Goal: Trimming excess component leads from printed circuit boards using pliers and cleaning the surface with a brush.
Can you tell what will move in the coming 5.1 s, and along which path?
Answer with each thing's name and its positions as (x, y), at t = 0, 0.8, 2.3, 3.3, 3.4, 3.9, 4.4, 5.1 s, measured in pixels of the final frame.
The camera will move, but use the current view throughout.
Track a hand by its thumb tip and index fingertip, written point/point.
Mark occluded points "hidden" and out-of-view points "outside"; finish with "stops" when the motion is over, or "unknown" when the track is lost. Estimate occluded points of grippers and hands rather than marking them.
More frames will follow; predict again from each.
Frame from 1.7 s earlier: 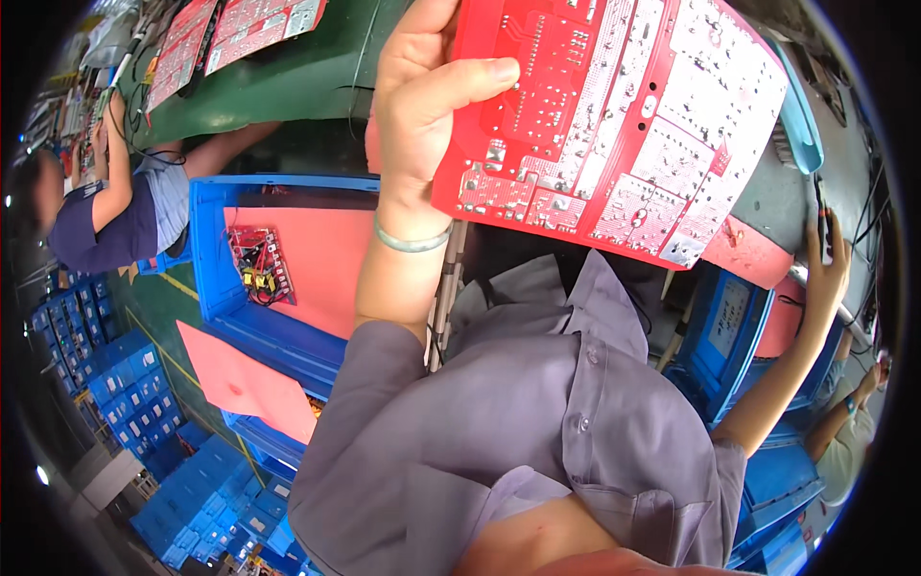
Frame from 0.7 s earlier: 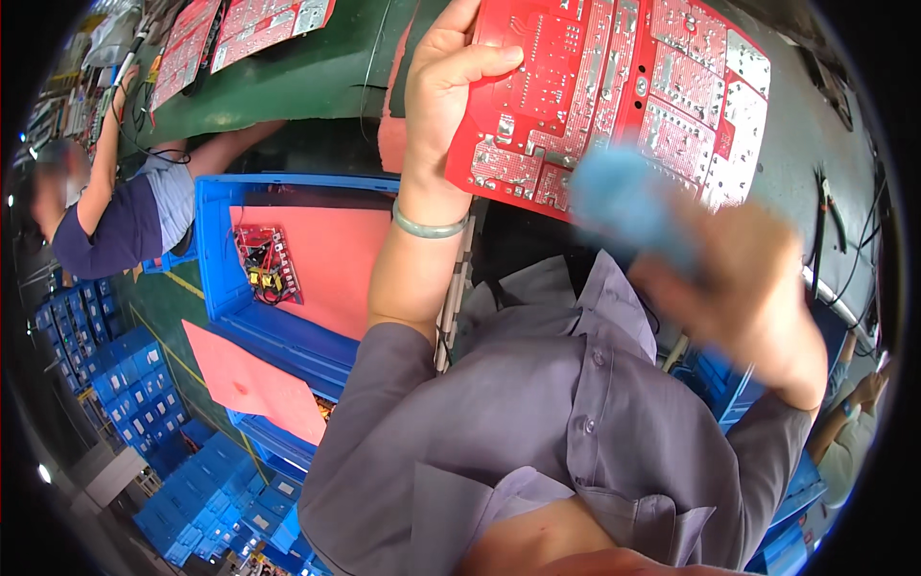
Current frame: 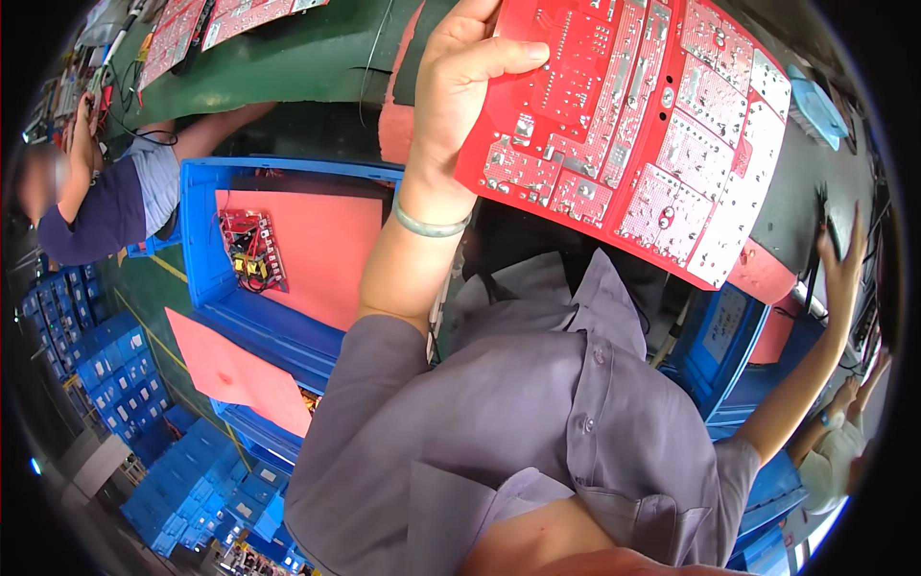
red printed circuit board: (629, 127) (623, 107) (625, 172) (622, 170) (621, 168) (620, 166) stops
black and orange cutting pliers: (825, 223) (820, 287) (702, 276) (704, 273) (702, 275) (701, 263) (695, 263) (692, 259)
left hand: (559, 44)/outside (561, 55)/outside (566, 274)/(478, 165) (572, 264)/(455, 151) (569, 261)/(456, 152) (561, 252)/(458, 146) stops
right hand: (830, 229)/(855, 202) (796, 330)/(815, 262) (741, 332)/(743, 261) (750, 325)/(746, 259) (746, 324)/(744, 260) (743, 311)/(744, 241) (738, 306)/(736, 241) (738, 302)/(732, 235)

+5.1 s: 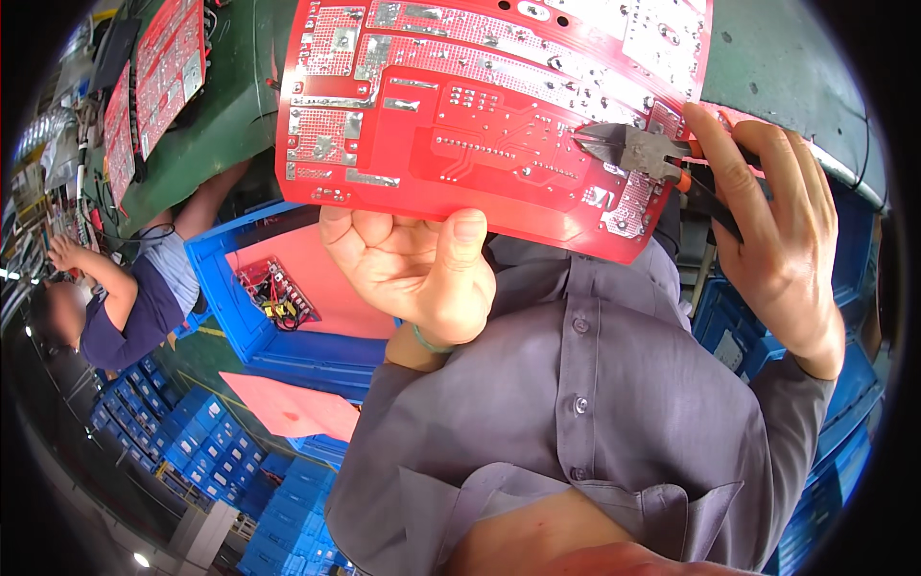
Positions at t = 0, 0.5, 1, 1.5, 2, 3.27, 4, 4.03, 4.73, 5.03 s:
red printed circuit board: (501, 94) (501, 95) (504, 82) (497, 74) (491, 79) (494, 106) stops
black and orange cutting pliers: (665, 158) (662, 161) (637, 211) (666, 153) (621, 147) (640, 193) (646, 197) (646, 198) (635, 191) (635, 190)
left hand: (471, 211)/(323, 160) (473, 209)/(326, 158) (460, 201)/(323, 155) (463, 200)/(339, 160) (477, 207)/(333, 165) (519, 244)/(338, 216) (516, 240)/(335, 205) (510, 247)/(340, 206) (516, 237)/(344, 207) (513, 239)/(345, 215)
right hand: (748, 194)/(700, 110) (747, 203)/(698, 116) (728, 209)/(674, 142) (742, 173)/(699, 101) (725, 176)/(668, 89) (693, 240)/(666, 152) (698, 249)/(672, 162) (699, 246)/(673, 160) (682, 244)/(664, 153) (692, 228)/(668, 150)

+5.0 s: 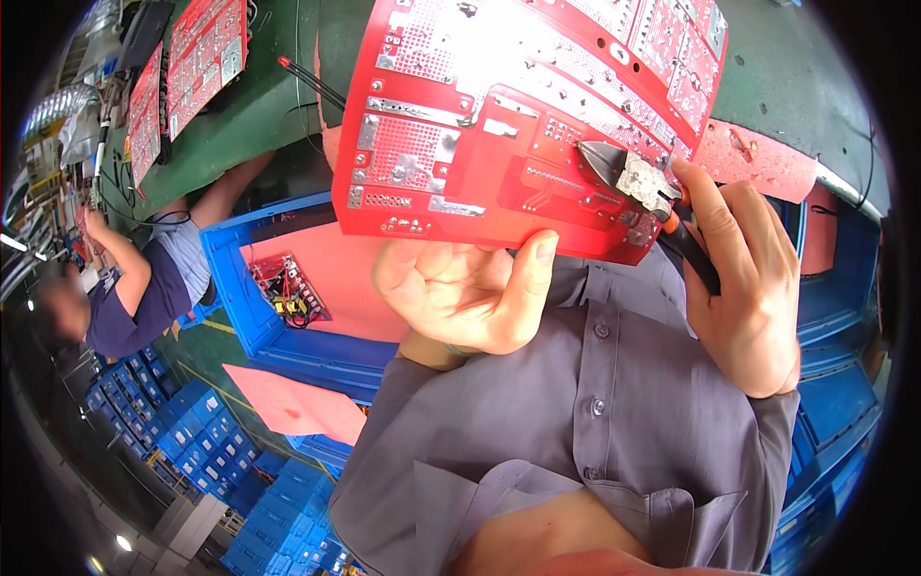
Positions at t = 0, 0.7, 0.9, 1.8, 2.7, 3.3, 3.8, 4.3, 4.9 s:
red printed circuit board: (532, 109) (537, 102) (537, 105) (550, 101) (510, 7) (502, 2) outside (508, 37) (518, 61)
black and orange cutting pliers: (656, 194) (649, 170) (639, 169) (644, 194) (764, 96) (808, 54) stops
light blue scrub brush: hidden hidden hidden hidden hidden (529, 97) (374, 111) hidden hidden
left hand: (541, 239)/(395, 197) (503, 207)/(379, 157) (507, 211)/(379, 161) (532, 223)/(401, 165) (402, 82)/(375, 35) (464, 129)/(421, 43) (477, 155)/(436, 54) (468, 157)/(417, 58) (528, 221)/(429, 83)
right hand: (704, 238)/(684, 163) (710, 217)/(670, 127) (707, 210)/(668, 121) (715, 226)/(673, 153) unknown

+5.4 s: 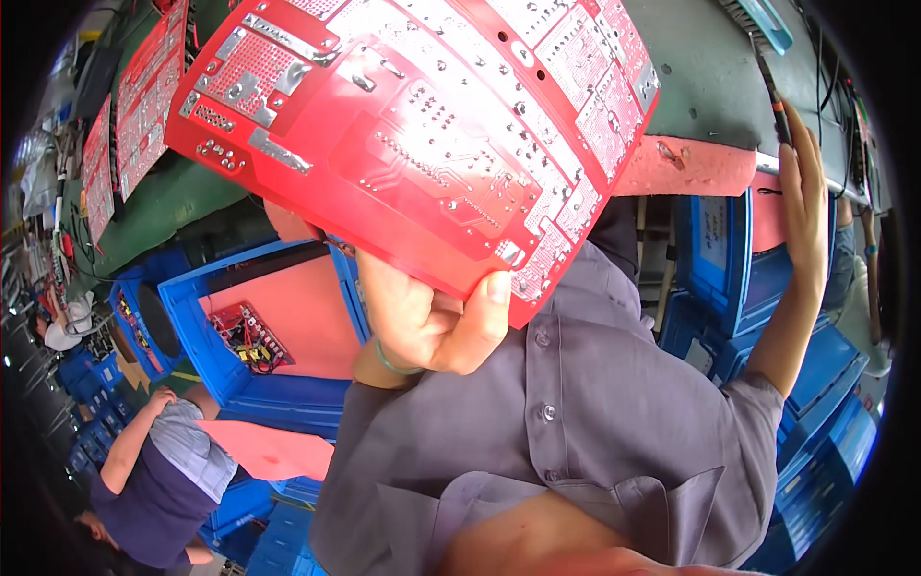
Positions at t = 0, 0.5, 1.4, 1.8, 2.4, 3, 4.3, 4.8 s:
red printed circuit board: (439, 122) (452, 134) (441, 142) (435, 147) (443, 144) (453, 134) (442, 122) (452, 119)
black and orange cutting pliers: (774, 98) (643, 172) (615, 174) (638, 151) (619, 178) (623, 182) (518, 58) (519, 60)
left hand: (483, 287)/(405, 165) (494, 292)/(449, 197) (492, 296)/(503, 244) (491, 294)/(502, 252) (483, 287)/(478, 219) (494, 288)/(463, 195) (530, 296)/(485, 211) (536, 298)/(503, 234)
right hand: (781, 144)/(782, 102) (668, 230)/(675, 157) (653, 218)/(655, 164) (672, 221)/(669, 152) (661, 239)/(652, 162) (657, 237)/(652, 174) (554, 159)/(571, 39) (563, 158)/(565, 46)

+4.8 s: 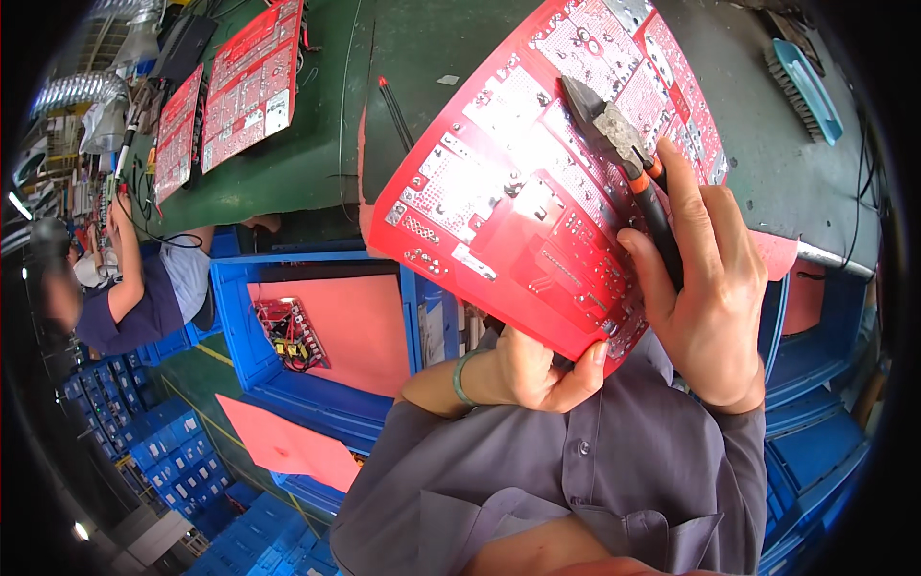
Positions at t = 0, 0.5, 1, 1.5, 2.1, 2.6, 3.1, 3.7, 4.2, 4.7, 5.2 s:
red printed circuit board: (554, 180) (540, 170) (563, 153) (556, 161) (580, 135) (610, 198) (618, 200) (622, 195) (248, 117) hidden hidden
black and orange cutting pliers: (630, 151) (684, 139) (776, 138) (777, 146) stops
left hand: (594, 350)/(581, 290) (584, 338)/(535, 242) (521, 295)/(471, 199) (527, 295)/(470, 191) (482, 299)/(447, 191) (473, 296)/(488, 175) (497, 304)/(527, 211) (526, 240)/(535, 172) (173, 243)/(172, 213) (135, 186)/(135, 182) (277, 317)/(278, 325)
right hand: (642, 235)/(663, 143) (705, 203)/(723, 130) (779, 173)/(794, 134) (768, 178)/(766, 145) (696, 191)/(704, 167) (717, 274)/(698, 216) (722, 271)/(712, 215) (750, 255)/(738, 207) (722, 223)/(683, 189) (700, 222)/(668, 202) (614, 287)/(594, 252)

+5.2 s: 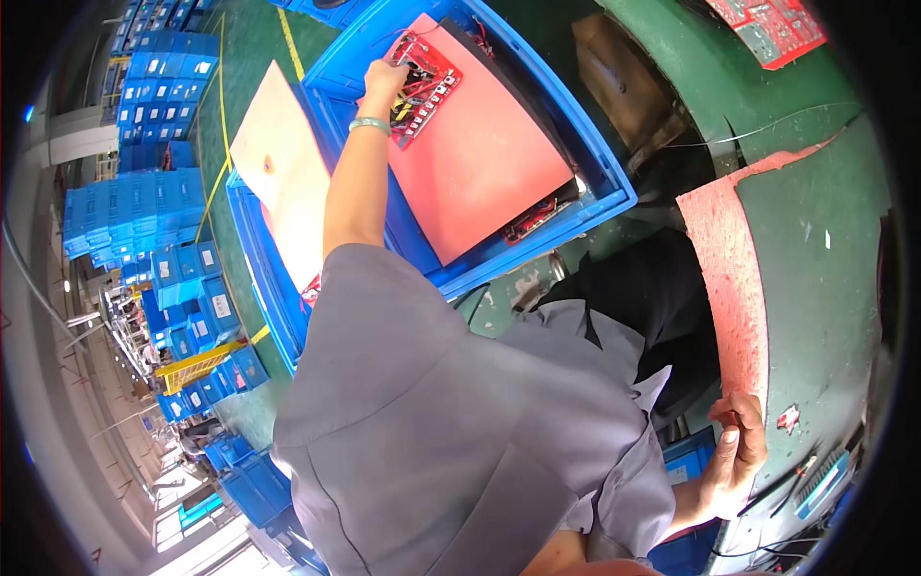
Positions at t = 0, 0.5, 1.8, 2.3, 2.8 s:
red printed circuit board: (420, 89) (410, 82) (336, 84) (307, 48) (820, 304)
pink foam sheet: (475, 151) (475, 151) (480, 102) (450, 147) (472, 126)
left hand: (410, 59)/(398, 65) (384, 62)/(380, 69) (294, 59)/(299, 55) (246, 65)/(256, 51) (566, 41)/(628, 19)
right hand: (729, 432)/(733, 393) (720, 425)/(724, 391) (565, 165)/(554, 153) (533, 182)/(535, 152) (775, 469)/(824, 383)

